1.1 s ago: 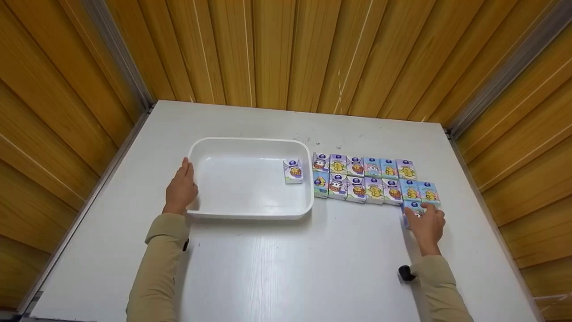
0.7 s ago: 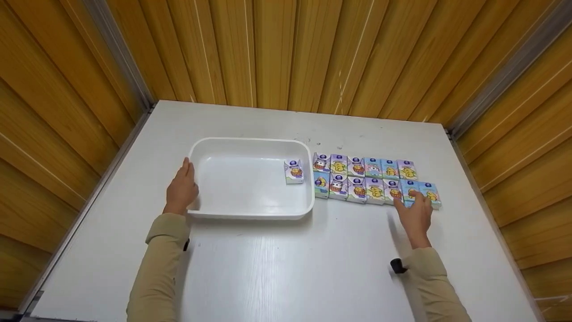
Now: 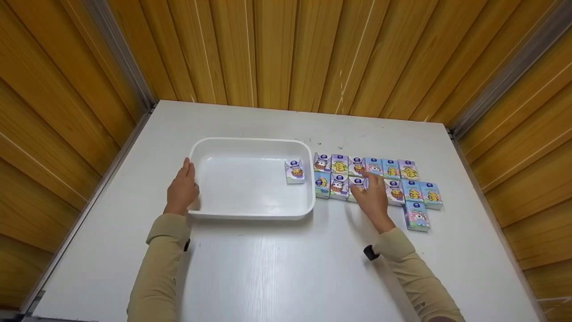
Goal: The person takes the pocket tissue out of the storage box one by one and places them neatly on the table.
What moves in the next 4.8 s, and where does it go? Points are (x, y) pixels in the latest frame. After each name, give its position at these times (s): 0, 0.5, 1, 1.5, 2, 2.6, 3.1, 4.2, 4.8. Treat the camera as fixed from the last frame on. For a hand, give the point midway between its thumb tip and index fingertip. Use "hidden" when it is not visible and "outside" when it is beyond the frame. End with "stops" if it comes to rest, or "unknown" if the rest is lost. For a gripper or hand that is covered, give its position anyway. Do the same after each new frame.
purple pocket tissue pack: (295, 171) (295, 171) (295, 171) (295, 171) (295, 171) (295, 171) (293, 173) (281, 180) (287, 165)
right hand: (362, 182) (327, 178) (304, 178) (293, 177) (287, 183) (288, 186) (288, 188) (288, 184) (292, 171)

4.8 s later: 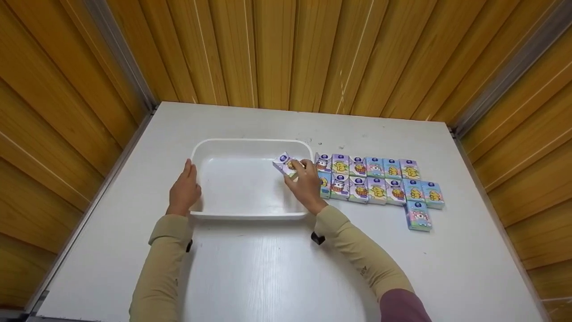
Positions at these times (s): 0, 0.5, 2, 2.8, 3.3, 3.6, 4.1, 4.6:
purple pocket tissue pack: (287, 165) (305, 164) (356, 189) (383, 198) (394, 202) (396, 208) (395, 213) (396, 213)
right hand: (292, 171) (310, 170) (364, 198) (386, 208) (397, 208) (400, 215) (401, 222) (401, 224)

